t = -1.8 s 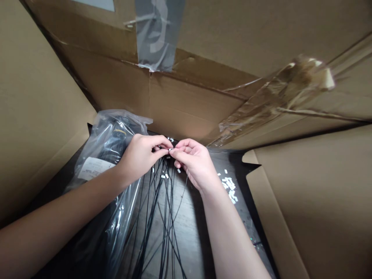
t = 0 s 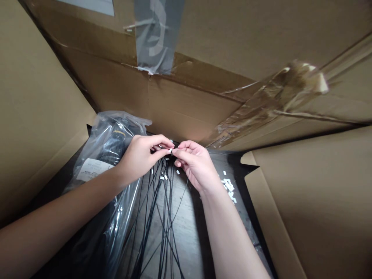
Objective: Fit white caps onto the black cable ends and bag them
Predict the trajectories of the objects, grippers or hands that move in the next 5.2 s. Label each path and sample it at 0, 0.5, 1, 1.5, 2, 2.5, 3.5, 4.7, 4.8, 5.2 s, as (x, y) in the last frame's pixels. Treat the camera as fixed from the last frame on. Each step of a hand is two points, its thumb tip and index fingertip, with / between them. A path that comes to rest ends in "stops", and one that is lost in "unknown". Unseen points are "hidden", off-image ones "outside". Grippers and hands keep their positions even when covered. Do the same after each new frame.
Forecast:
small white cap: (170, 151) (171, 152) (171, 151) (171, 149) hidden hidden (168, 143) stops
thin black cable: (187, 184) (187, 185) (186, 185) (183, 184) (183, 184) (178, 184) (183, 188) (179, 198) stops
left hand: (169, 150)/(174, 149) (169, 150)/(175, 151) (170, 150)/(175, 150) (170, 148)/(174, 148) (168, 146)/(170, 151) (163, 143)/(166, 147) (167, 143)/(171, 143) stops
right hand: (171, 150)/(180, 149) (171, 151)/(178, 150) (171, 149)/(178, 149) (171, 148)/(177, 147) (168, 150)/(175, 148) (164, 146)/(167, 149) (167, 145)/(169, 150) (169, 144)/(170, 149) stops

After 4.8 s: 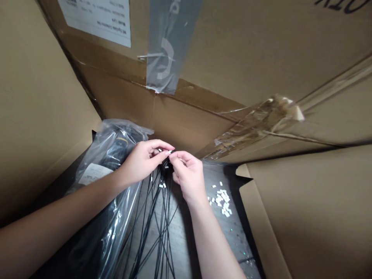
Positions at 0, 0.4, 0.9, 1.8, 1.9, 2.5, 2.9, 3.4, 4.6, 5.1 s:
thin black cable: (178, 206) (177, 207) (178, 206) (178, 207) (178, 207) (179, 207) (179, 207) (182, 200) stops

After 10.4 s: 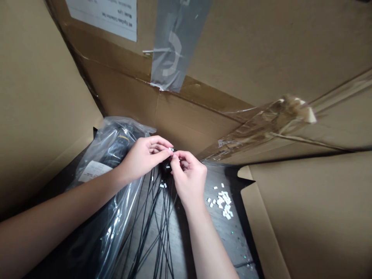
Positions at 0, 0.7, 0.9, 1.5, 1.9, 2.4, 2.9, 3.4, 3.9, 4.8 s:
thin black cable: (176, 198) (179, 201) (180, 200) (179, 195) (178, 193) (180, 193) (180, 191) (176, 190) (175, 193) (180, 207)

